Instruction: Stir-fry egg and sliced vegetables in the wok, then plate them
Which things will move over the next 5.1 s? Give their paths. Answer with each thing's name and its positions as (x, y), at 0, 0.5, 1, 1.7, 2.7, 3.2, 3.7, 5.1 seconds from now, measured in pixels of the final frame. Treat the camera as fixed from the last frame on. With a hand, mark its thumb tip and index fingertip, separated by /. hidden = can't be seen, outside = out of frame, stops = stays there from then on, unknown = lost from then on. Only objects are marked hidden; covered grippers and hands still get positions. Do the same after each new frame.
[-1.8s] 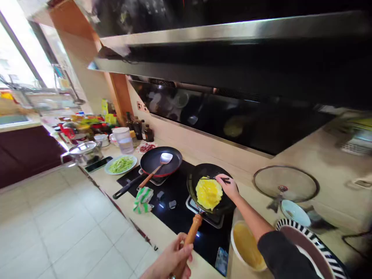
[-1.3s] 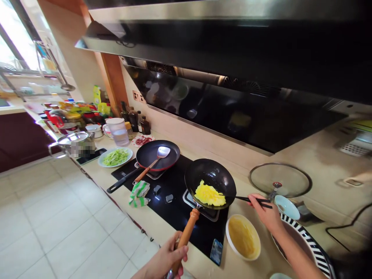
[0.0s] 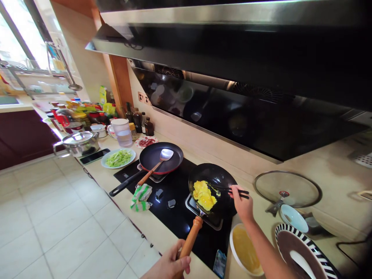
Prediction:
black wok with wooden handle: (212, 188) (215, 191) (214, 190) (214, 192) (215, 191) (213, 192) (214, 193) (218, 198)
pair of black chopsticks: (229, 190) (248, 211) (242, 202) (225, 198) (238, 200) (229, 190) (238, 199) (226, 219)
scrambled egg: (204, 195) (214, 199) (220, 198) (207, 191) (205, 191) (207, 195) (211, 196) (211, 199)
left hand: (190, 256)/(189, 252) (191, 253)/(187, 250) (192, 254)/(188, 249) (192, 253)/(188, 249) (192, 255)/(188, 250) (192, 256)/(188, 251) (192, 256)/(187, 253) (200, 268)/(195, 258)
right hand: (233, 187)/(229, 188) (247, 209)/(244, 208) (243, 204)/(240, 206) (231, 195)/(227, 195) (232, 194)/(229, 196) (229, 186)/(224, 188) (231, 194)/(227, 198) (236, 223)/(231, 218)

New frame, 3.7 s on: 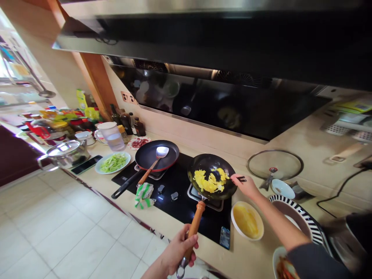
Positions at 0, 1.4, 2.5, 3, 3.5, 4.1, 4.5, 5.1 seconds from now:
black wok with wooden handle: (212, 177) (218, 182) (253, 198) (252, 199) (253, 201) (242, 192) (218, 178) (221, 174)
pair of black chopsticks: (234, 178) (225, 196) (274, 236) (286, 240) (289, 254) (296, 267) (293, 265) (288, 239)
scrambled egg: (210, 181) (210, 184) (238, 205) (243, 216) stops
left hand: (199, 231)/(195, 230) (207, 239)/(202, 233) (237, 265)/(226, 245) (228, 261)/(225, 247) (234, 269)/(226, 247) (226, 255)/(219, 247) (207, 223)/(203, 220) (224, 241)/(223, 248)
right hand: (227, 176)/(224, 179) (234, 197)/(229, 195) (290, 248)/(277, 241) (298, 251)/(287, 244) (304, 264)/(289, 257) outside/(303, 271) outside/(301, 271) (302, 248)/(295, 245)

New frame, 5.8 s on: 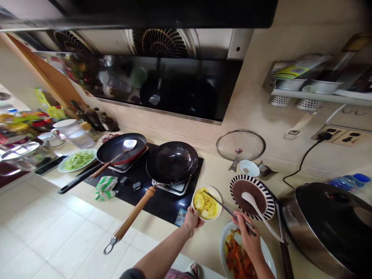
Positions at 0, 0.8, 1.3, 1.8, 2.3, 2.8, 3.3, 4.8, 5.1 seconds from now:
pair of black chopsticks: (230, 211) (205, 183) (176, 159) (182, 159) (174, 154) (179, 152) (183, 151) (180, 150) (187, 151)
white bowl: (207, 203) (171, 176) (163, 156) (166, 160) (166, 161) (169, 152) (166, 150) (170, 164) (167, 159)
scrambled egg: (205, 204) (168, 177) (159, 158) (163, 161) (165, 161) (168, 152) (164, 151) (167, 165) (165, 160)
left hand: (200, 210)/(198, 208) (153, 176)/(152, 174) (148, 154)/(147, 153) (150, 155)/(149, 157) (151, 157)/(151, 157) (157, 156)/(158, 155) (156, 154)/(155, 151) (157, 156)/(154, 161) (154, 153)/(156, 156)
right hand: (241, 216)/(236, 214) (214, 184)/(211, 182) (182, 163)/(180, 162) (192, 154)/(190, 156) (184, 153)/(182, 155) (188, 153)/(185, 153) (187, 152)/(184, 152) (192, 136)/(189, 144) (203, 142)/(198, 147)

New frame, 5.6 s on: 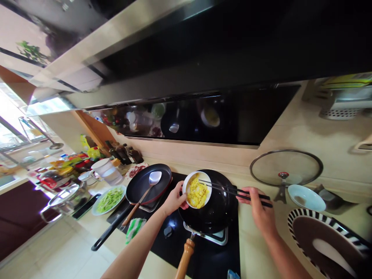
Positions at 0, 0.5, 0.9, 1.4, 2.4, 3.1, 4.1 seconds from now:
pair of black chopsticks: (235, 192) (224, 203) (227, 204) (239, 192) (234, 198) (228, 194) (231, 196)
white bowl: (197, 190) (197, 186) (197, 185) (198, 184) (198, 179) (194, 176) (193, 177)
scrambled egg: (197, 193) (199, 191) (198, 190) (201, 188) (210, 207) stops
left hand: (189, 193)/(188, 185) (189, 192)/(186, 182) (189, 194)/(186, 181) (190, 194)/(186, 181) (190, 188)/(184, 176) (186, 186)/(181, 175) (186, 187)/(179, 176)
right hand: (251, 188)/(242, 190) (235, 200)/(230, 200) (238, 203)/(231, 204) (246, 191)/(240, 192) (242, 196)/(235, 197) (236, 195)/(230, 196) (239, 197)/(233, 198)

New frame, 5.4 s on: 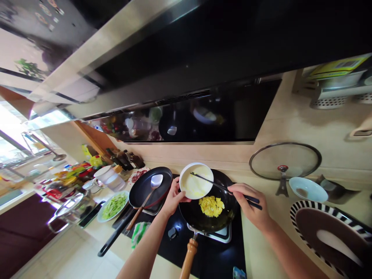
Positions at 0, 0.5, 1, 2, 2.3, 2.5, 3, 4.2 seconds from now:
pair of black chopsticks: (227, 190) (224, 199) (231, 198) (224, 203) (218, 200) (225, 201) (225, 202) (226, 217)
white bowl: (196, 181) (196, 182) (192, 181) (191, 181) (190, 181) (190, 180) (189, 182) (162, 218)
left hand: (187, 191)/(182, 179) (187, 192)/(182, 179) (185, 193)/(178, 181) (184, 194)/(177, 182) (184, 193)/(176, 182) (184, 193)/(176, 182) (183, 194)/(175, 183) (152, 237)/(151, 222)
right hand: (236, 192)/(230, 193) (226, 194)/(222, 200) (238, 201)/(232, 201) (229, 200)/(224, 204) (226, 201)/(221, 203) (228, 198)/(224, 201) (232, 198)/(227, 202) (219, 210)/(219, 213)

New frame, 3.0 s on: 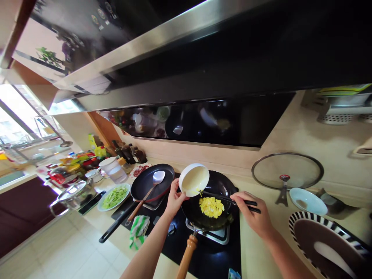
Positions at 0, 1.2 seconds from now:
pair of black chopsticks: (230, 201) (229, 216)
white bowl: (194, 180) (166, 211)
left hand: (188, 191)/(180, 180) (157, 227)/(155, 214)
right hand: (237, 198)/(232, 201) (222, 209)/(222, 212)

